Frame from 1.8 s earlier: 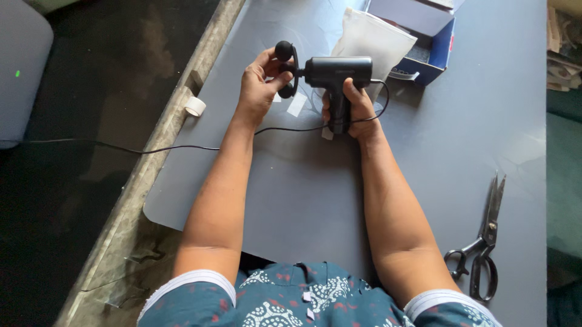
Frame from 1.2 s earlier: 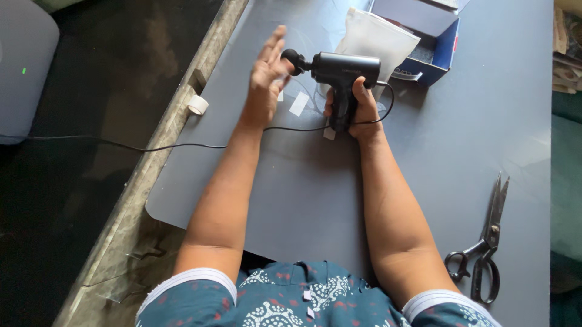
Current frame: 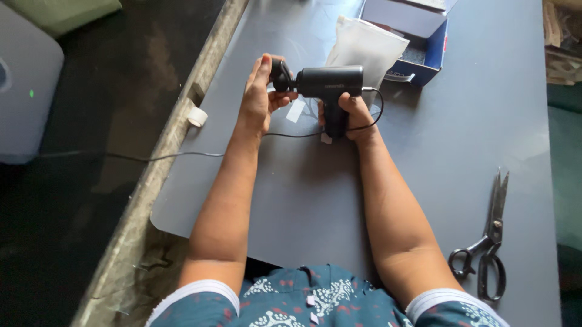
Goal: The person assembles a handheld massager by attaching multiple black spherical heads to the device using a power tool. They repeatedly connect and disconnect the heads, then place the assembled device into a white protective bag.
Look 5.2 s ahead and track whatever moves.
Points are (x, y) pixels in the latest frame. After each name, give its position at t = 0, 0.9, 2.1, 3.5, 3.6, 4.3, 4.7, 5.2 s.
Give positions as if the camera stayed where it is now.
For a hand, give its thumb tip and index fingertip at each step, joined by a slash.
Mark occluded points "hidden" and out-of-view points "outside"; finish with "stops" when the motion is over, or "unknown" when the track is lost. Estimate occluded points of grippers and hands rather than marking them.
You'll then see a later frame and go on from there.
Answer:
black massage gun: (332, 89) (331, 91) (324, 90) (325, 86) (327, 84) (327, 86) (324, 84) (309, 100)
black three-ball massage head: (281, 74) (282, 86) (273, 84) (277, 75) (279, 68) (279, 79) (278, 72) (264, 78)
left hand: (262, 56)/(282, 63) (283, 86)/(289, 79) (256, 66)/(278, 81) (280, 85)/(270, 69) (269, 76)/(279, 76) (264, 87)/(275, 64) (260, 77)/(256, 60) (241, 60)/(265, 70)
right hand: (346, 97)/(321, 96) (351, 91)/(323, 94) (340, 99)/(317, 94) (340, 89)/(317, 89) (341, 91)/(318, 88) (346, 89)/(319, 90) (335, 93)/(316, 90) (300, 126)/(305, 86)

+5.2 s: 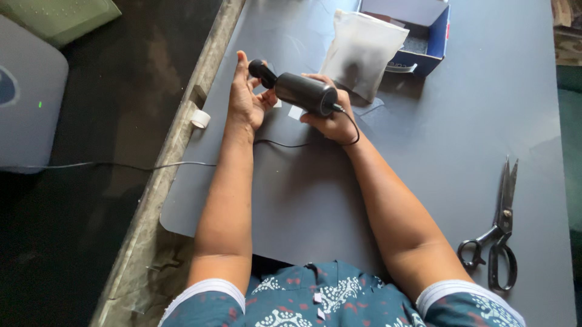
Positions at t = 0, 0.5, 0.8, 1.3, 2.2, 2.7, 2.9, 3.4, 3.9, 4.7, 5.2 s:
black massage gun: (307, 94) (318, 81) (317, 77) (312, 78) (308, 84) (309, 82) (312, 82) (329, 61) (318, 63) (319, 65) (330, 64)
black three-ball massage head: (262, 73) (268, 72) (267, 66) (269, 70) (262, 73) (259, 74) (261, 76) (332, 9) (322, 20) (327, 23) (330, 26)
left hand: (238, 54)/(263, 64) (251, 74)/(260, 61) (239, 61)/(264, 62) (264, 80)/(263, 55) (243, 59)/(271, 75) (258, 91)/(250, 44) (262, 94)/(248, 39) (307, 77)/(300, 89) (321, 91)/(307, 105) (315, 85)/(318, 93) (297, 72)/(308, 83)
right hand: (299, 121)/(303, 80) (317, 89)/(310, 87) (320, 85)/(311, 86) (321, 82)/(307, 85) (307, 98)/(305, 96) (328, 81)/(302, 84) (337, 74)/(298, 86) (307, 83)/(353, 50) (311, 83)/(335, 46) (318, 74)/(330, 46) (313, 80)/(342, 44)

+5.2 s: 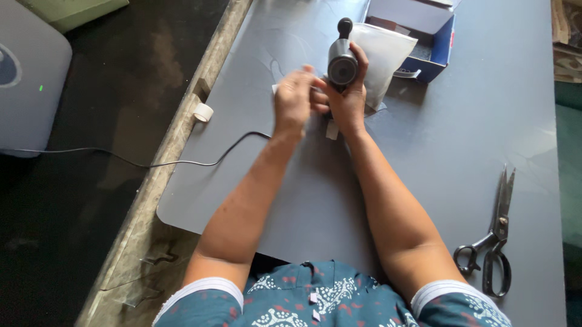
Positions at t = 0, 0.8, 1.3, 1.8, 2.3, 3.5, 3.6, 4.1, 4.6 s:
black massage gun: (342, 65) (327, 72) (329, 71) (329, 71) (331, 70) (303, 102) (305, 123) (308, 113) (315, 93)
black three-ball massage head: (345, 28) (310, 45) (306, 52) (306, 51) (306, 47) (256, 116) (251, 157) (259, 140) (270, 110)
thin black charging cable: (206, 164) (209, 165) (208, 166) (208, 165) (207, 166) (190, 165) stops
left hand: (308, 71)/(319, 83) (233, 64)/(246, 68) (233, 63)/(245, 66) (235, 63)/(247, 66) (240, 64)/(240, 58) (282, 69)/(277, 60) stops
right hand: (324, 81)/(355, 46) (339, 79)/(334, 47) (348, 74)/(339, 47) (348, 74)/(338, 46) (348, 71)/(342, 43) (304, 133)/(297, 104) (315, 150)/(295, 119) (316, 135)/(304, 109) (314, 115)/(312, 100)

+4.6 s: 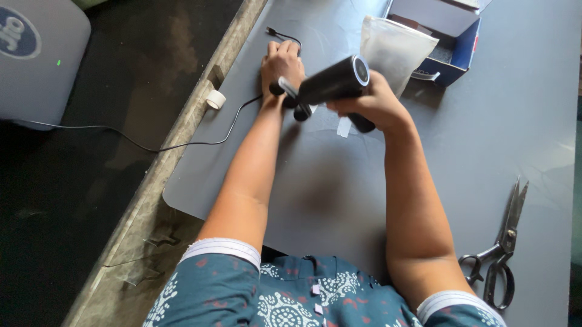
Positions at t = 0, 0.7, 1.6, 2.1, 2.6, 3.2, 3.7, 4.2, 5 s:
black massage gun: (336, 84) (322, 122) (306, 117) (275, 83) (245, 149) (173, 208) (272, 156) (282, 91) (333, 68)
black three-ball massage head: (289, 98) (272, 163) (286, 175) (262, 147) (238, 224) (244, 317) (251, 322) (277, 174) (283, 104)
left hand: (300, 60)/(299, 50) (298, 59)/(295, 49) (297, 59)/(296, 52) (307, 62)/(300, 51) (304, 54)/(300, 44) (317, 38)/(307, 34) (317, 29)/(305, 26) (319, 31)/(307, 29) (314, 30)/(304, 28)
right hand: (333, 107)/(333, 91) (337, 149)/(307, 121) (319, 128)/(318, 117) (281, 91)/(296, 79) (261, 157)/(257, 140) (233, 262)/(200, 125) (336, 216)/(275, 119) (290, 129)/(302, 61) (330, 84)/(344, 76)

